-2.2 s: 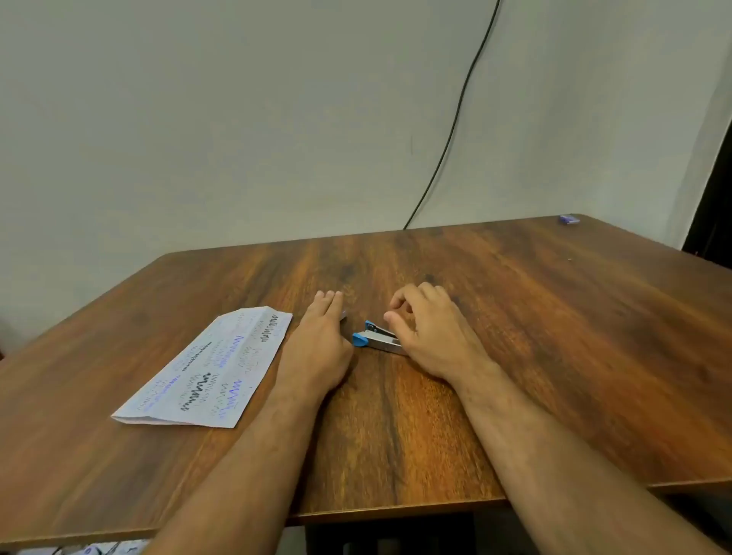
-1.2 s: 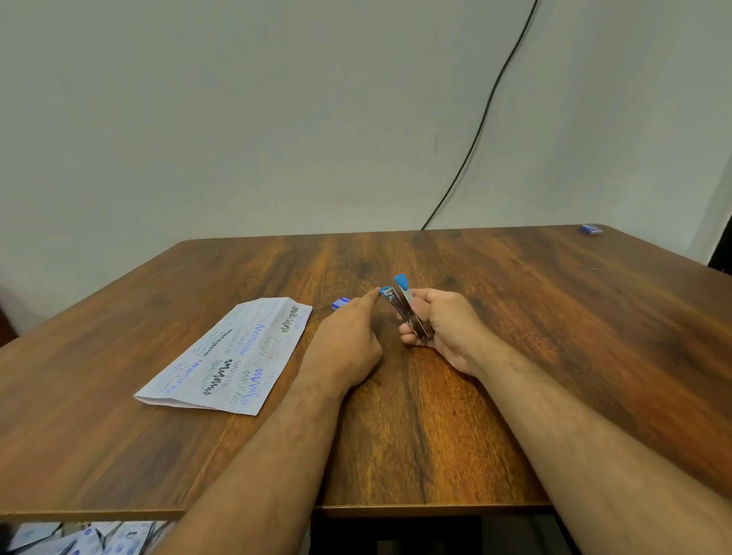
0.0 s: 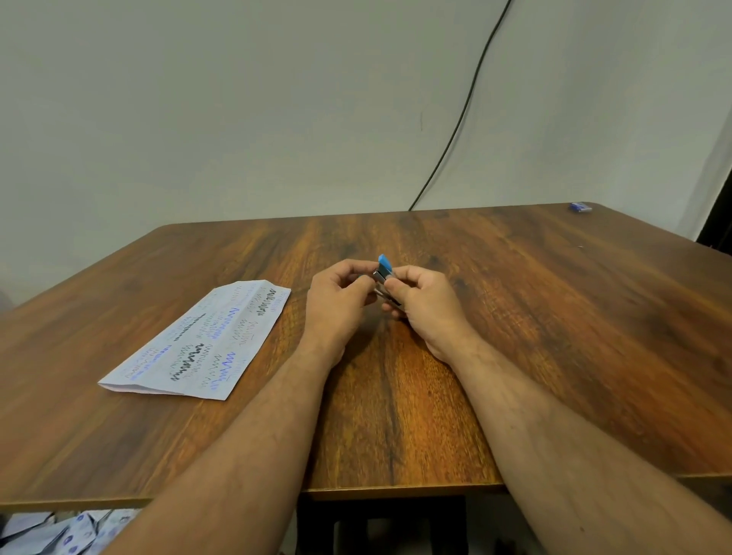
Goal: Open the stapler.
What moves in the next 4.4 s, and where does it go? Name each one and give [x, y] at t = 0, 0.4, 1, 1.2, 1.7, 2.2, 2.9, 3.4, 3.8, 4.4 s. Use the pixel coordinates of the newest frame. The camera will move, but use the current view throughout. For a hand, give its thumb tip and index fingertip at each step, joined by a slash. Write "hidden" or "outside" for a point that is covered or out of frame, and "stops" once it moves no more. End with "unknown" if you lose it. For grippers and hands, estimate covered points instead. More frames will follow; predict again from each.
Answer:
small metal stapler with blue tips: [385, 284] [380, 286] [386, 294] [390, 296] [385, 291] [383, 282] [382, 300] [392, 303] stops
left hand: [367, 283]/[380, 269] [359, 289]/[372, 266] [356, 299]/[377, 278] [358, 296]/[376, 283] [377, 269]/[382, 252] [372, 272]/[373, 262] [352, 278]/[362, 271] [353, 299]/[360, 286] [357, 305]/[359, 293] [356, 313]/[353, 299]
right hand: [388, 280]/[377, 277] [383, 285]/[376, 276] [388, 277]/[379, 269] [387, 272]/[383, 265] [382, 285]/[373, 264] [378, 286]/[372, 275] [378, 282]/[373, 273] [409, 281]/[426, 247] [422, 280]/[429, 257] [416, 294]/[404, 295]

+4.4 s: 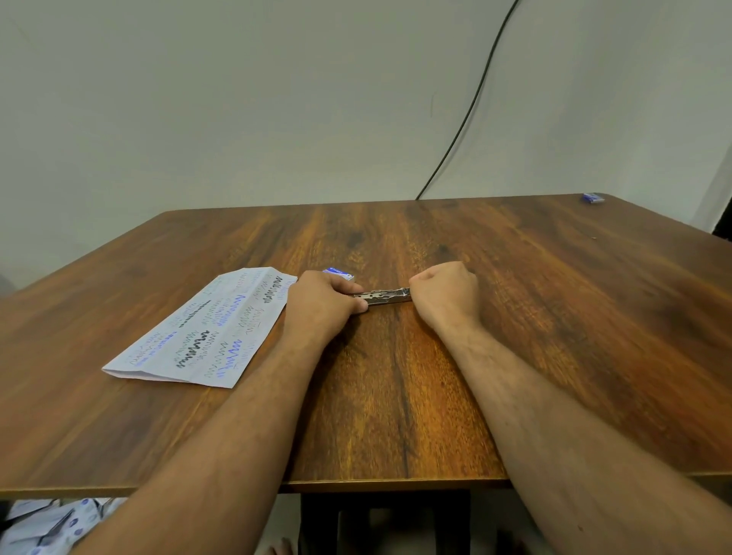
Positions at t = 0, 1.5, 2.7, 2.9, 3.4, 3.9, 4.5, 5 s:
small metal stapler with blue tips: [400, 295] [416, 291] [384, 287] [384, 287] [392, 291] [389, 265] [392, 263] [396, 267]
left hand: [366, 301]/[362, 287] [374, 301]/[374, 290] [362, 279]/[356, 271] [359, 279]/[355, 273] [355, 291]/[363, 281] [359, 289]/[362, 260] [357, 273]/[374, 255] [356, 269]/[369, 255]
right hand: [427, 283]/[414, 284] [393, 287]/[394, 289] [392, 278]/[388, 278] [397, 277]/[376, 273] [407, 283]/[391, 289] [408, 269]/[393, 257] [401, 264]/[401, 254] [403, 265]/[403, 258]

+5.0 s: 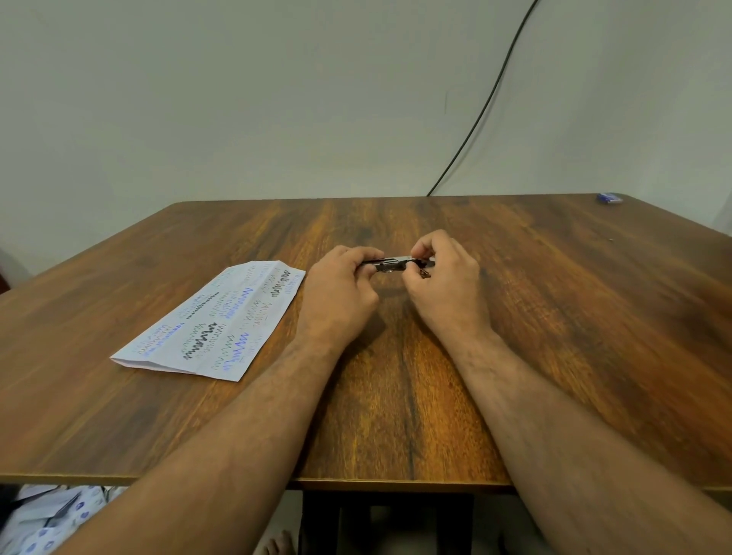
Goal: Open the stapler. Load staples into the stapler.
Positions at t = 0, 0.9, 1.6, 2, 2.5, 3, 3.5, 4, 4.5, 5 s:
small metal stapler with blue tips: [406, 263] [383, 277] [384, 276] [382, 279] [376, 284] [371, 301] [355, 331] [342, 330] stops
left hand: [365, 265]/[379, 251] [353, 258]/[358, 255] [351, 256]/[357, 254] [348, 256]/[353, 253] [351, 257]/[354, 253] [355, 250]/[350, 248] [369, 263]/[371, 272] [365, 264]/[368, 274] [363, 259]/[364, 270] [361, 254]/[361, 271]
right hand: [413, 262]/[413, 254] [404, 275]/[386, 278] [405, 277]/[381, 272] [400, 279]/[388, 282] [390, 290]/[389, 290] [391, 293]/[375, 304] [367, 302]/[363, 307] [357, 297]/[357, 304] [361, 300]/[360, 299] [361, 293]/[357, 301]

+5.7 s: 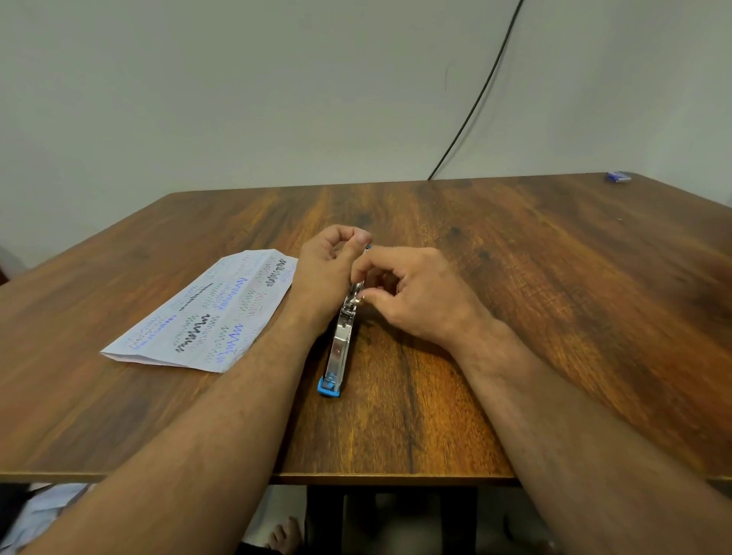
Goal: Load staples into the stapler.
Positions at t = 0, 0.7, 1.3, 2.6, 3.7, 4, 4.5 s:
small metal stapler with blue tips: [348, 317] [358, 257] [359, 226] [376, 265] stops
left hand: [366, 235]/[370, 241] [362, 263]/[380, 256] [361, 231]/[365, 219] [371, 250]/[375, 245] [379, 253]/[389, 244] stops
right hand: [359, 293]/[352, 280] [383, 239]/[382, 243] [386, 240]/[383, 233] [388, 241]/[380, 232] [393, 265]/[377, 264] [391, 267]/[378, 274] [382, 267]/[382, 276]

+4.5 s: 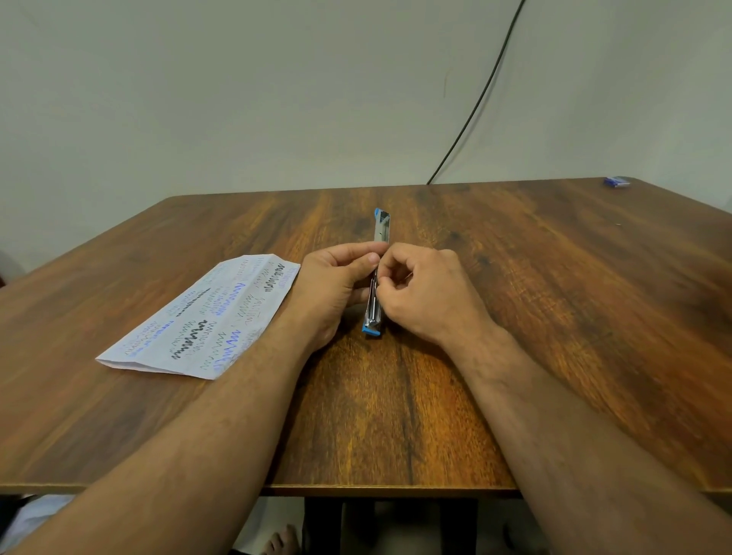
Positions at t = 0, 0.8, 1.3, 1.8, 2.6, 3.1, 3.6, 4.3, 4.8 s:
small metal stapler with blue tips: [376, 275] [365, 266] [368, 267] [403, 270] [397, 291] stops
small blue and white staple box: [340, 259] [340, 259] [340, 259] [340, 259] [340, 259] [348, 257] [381, 244] [381, 247] [380, 250]
left hand: [375, 260]/[388, 250] [363, 255]/[368, 243] [364, 229]/[385, 253] [391, 289]/[401, 270] [346, 288]/[362, 255] [369, 263]/[356, 240] [368, 245]/[372, 230] [378, 240]/[374, 240] [371, 237]/[364, 247]
right hand: [381, 272]/[380, 281] [408, 263]/[402, 264] [420, 255]/[412, 250] [426, 234]/[417, 228] [427, 244]/[418, 232] [426, 252]/[411, 238] [408, 234]/[402, 266] [396, 235]/[397, 268] [396, 251]/[394, 271]

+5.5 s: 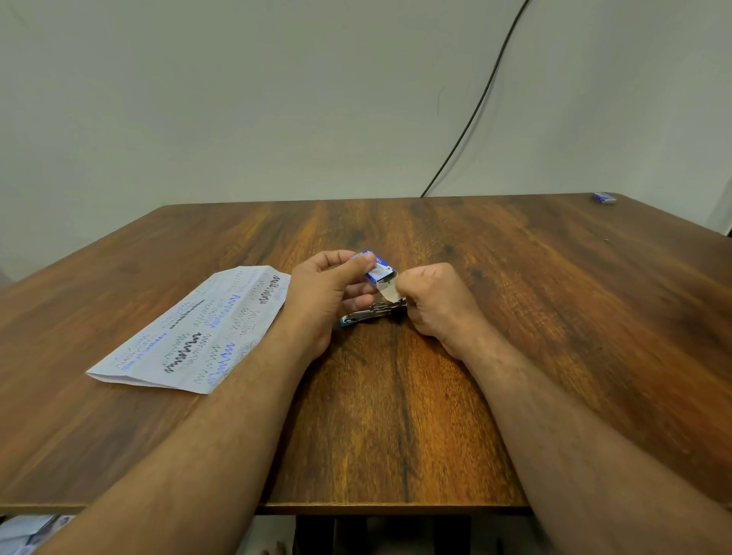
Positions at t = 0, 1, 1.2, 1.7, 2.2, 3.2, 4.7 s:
small blue and white staple box: [379, 271] [361, 276] [366, 280] [371, 287] [373, 288] [375, 291] [361, 274]
left hand: [373, 256]/[361, 257] [357, 259]/[359, 264] [363, 262]/[363, 265] [368, 269]/[369, 272] [371, 272]/[370, 274] [375, 275]/[370, 277] [353, 262]/[351, 262]
right hand: [399, 289]/[410, 304] [416, 273]/[389, 256] [402, 267]/[398, 250] [375, 282]/[364, 273] [373, 291]/[365, 288] [376, 302]/[365, 300] [401, 262]/[406, 255]

